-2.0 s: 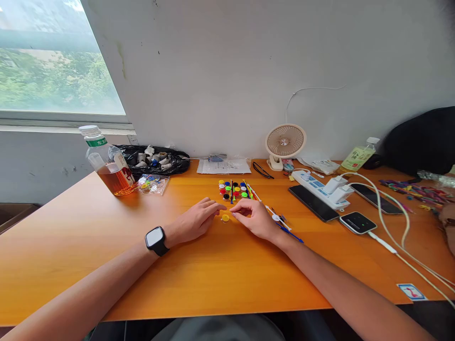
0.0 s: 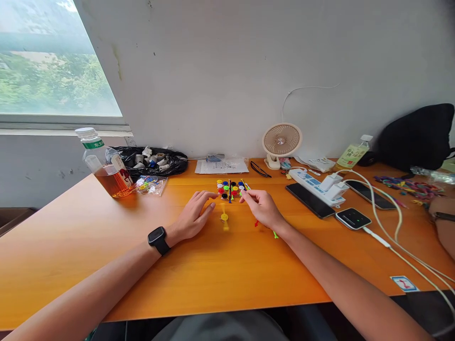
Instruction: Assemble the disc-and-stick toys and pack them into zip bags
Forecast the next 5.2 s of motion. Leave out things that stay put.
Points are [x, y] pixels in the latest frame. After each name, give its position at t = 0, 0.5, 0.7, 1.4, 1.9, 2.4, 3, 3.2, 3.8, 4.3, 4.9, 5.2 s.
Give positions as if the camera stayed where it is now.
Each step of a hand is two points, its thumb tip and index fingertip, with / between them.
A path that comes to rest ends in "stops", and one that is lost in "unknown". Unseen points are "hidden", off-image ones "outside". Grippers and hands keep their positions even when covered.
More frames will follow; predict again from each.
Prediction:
green disc-and-stick toy: [274, 234] [270, 226] [280, 231] [292, 240] [270, 263] [232, 238] [231, 220] stops
white disc-and-stick toy: [273, 214] [273, 214] [273, 214] [272, 217] [242, 243] [213, 230] [212, 221] stops
red disc-and-stick toy: [257, 223] [262, 221] [273, 223] [282, 232] [257, 254] [221, 233] [223, 225] stops
left hand: [214, 204]/[219, 200] [215, 203]/[219, 201] [215, 204]/[219, 203] [216, 205]/[220, 203] [217, 206]/[222, 204] [218, 214]/[226, 203] [225, 228]/[226, 212] [223, 224]/[223, 213] [219, 208]/[222, 208] [211, 198]/[216, 206] [203, 190]/[209, 196] [204, 195]/[210, 199]
right hand: [241, 190]/[242, 205] [258, 220]/[256, 219] [270, 228]/[268, 223] [279, 234]/[267, 219] [259, 259]/[239, 243] [224, 245]/[211, 227] [228, 230]/[224, 208] [232, 227]/[228, 210] [230, 192]/[229, 188] [230, 171]/[232, 169] [236, 171]/[233, 170] [240, 176]/[235, 170]

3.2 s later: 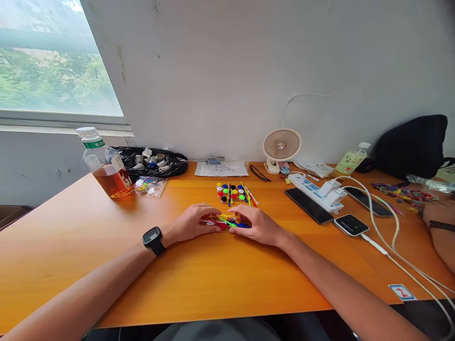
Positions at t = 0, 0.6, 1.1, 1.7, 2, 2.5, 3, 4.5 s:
clear zip bag: [227, 167] [227, 167] [227, 167] [228, 166] [229, 167] [245, 154] [237, 181] [207, 138]
left hand: [222, 228]/[223, 216] [219, 212]/[222, 212] [211, 202]/[216, 209] [204, 193]/[209, 199] [204, 198]/[209, 202] [231, 222]/[237, 216] [238, 170]/[228, 163] [183, 142]/[176, 148]
right hand: [231, 231]/[228, 214] [230, 196]/[229, 191] [230, 175]/[232, 172] [236, 175]/[233, 174] [240, 179]/[235, 174] [252, 150]/[248, 149] [226, 164]/[224, 158] [229, 151]/[234, 146]

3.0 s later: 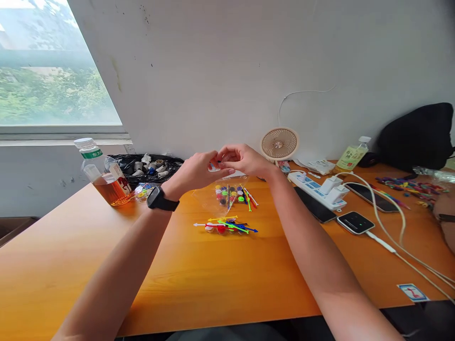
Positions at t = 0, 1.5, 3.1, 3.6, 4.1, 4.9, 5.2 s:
clear zip bag: [225, 185] [192, 143] [185, 183] [191, 182] [194, 183] [197, 185] [193, 184]
left hand: [233, 172]/[222, 166] [174, 148]/[169, 153] [205, 194]/[223, 166] [205, 195]/[222, 165] [217, 195]/[232, 167] [178, 191]/[193, 175] [177, 190]/[185, 181]
right hand: [220, 167]/[218, 161] [222, 154]/[227, 148] [212, 205]/[207, 198] [214, 205]/[205, 195] [218, 217]/[199, 199] unknown

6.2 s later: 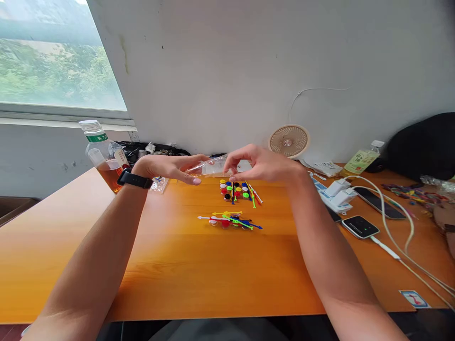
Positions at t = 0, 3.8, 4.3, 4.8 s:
clear zip bag: [212, 168] [207, 163] [218, 154] [219, 164]
right hand: [231, 182]/[225, 176] [236, 193]/[212, 157] [236, 174]/[222, 139] [244, 170]/[225, 152]

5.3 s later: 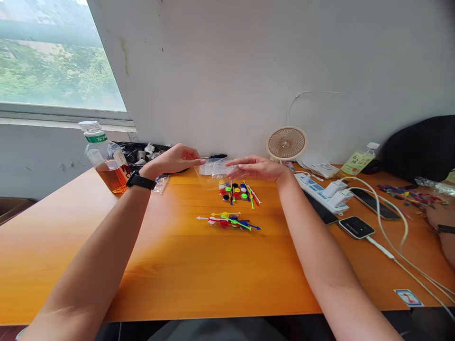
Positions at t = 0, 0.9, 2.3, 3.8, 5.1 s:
yellow disc-and-stick toy: [225, 215] [225, 215] [225, 215] [225, 215] [227, 162]
clear zip bag: [217, 171] [221, 169] [218, 161] [207, 169] [205, 171]
left hand: [207, 162]/[198, 168] [203, 169]/[199, 170] [203, 180]/[201, 181] [197, 183]/[214, 172] [206, 185]/[213, 176]
right hand: [240, 168]/[226, 167] [244, 163]/[231, 166] [248, 151]/[232, 154] [226, 162]/[225, 167] [234, 160]/[234, 162]

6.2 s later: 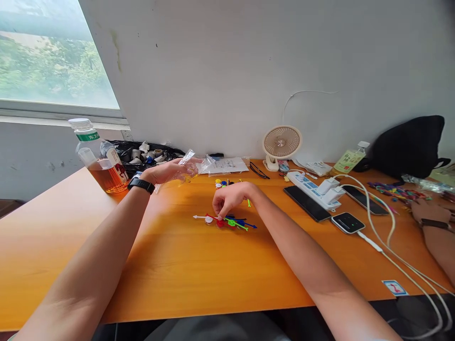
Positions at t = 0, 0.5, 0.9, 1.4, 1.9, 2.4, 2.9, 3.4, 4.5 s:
yellow disc-and-stick toy: [186, 177] [189, 180] [191, 181] [196, 181] [197, 183] [196, 183] [196, 182] [192, 187] [191, 188]
green disc-and-stick toy: [232, 223] [221, 207] [222, 151] [212, 167] [210, 172] [214, 172] [204, 180] [198, 183] [198, 187]
white disc-and-stick toy: [208, 219] [208, 219] [208, 219] [208, 219] [208, 219] [208, 219] [208, 219] [208, 219] [214, 173]
clear zip bag: [193, 166] [197, 170] [200, 172] [203, 171] [202, 172] [202, 174] [204, 173] [198, 179] [199, 180]
left hand: [192, 172]/[203, 163] [194, 178]/[205, 169] [194, 180]/[209, 171] [199, 175]/[213, 169] [200, 177]/[216, 170] [199, 176]/[215, 170] [199, 177]/[218, 170] [195, 180]/[211, 173] [205, 171]/[214, 176]
right hand: [221, 225]/[223, 218] [219, 204]/[220, 202] [232, 141]/[232, 142] [215, 160]/[216, 162] [214, 162]/[215, 164] [220, 162]/[220, 163] [218, 163]/[219, 166] [220, 206]/[219, 205] [222, 170]/[224, 171]

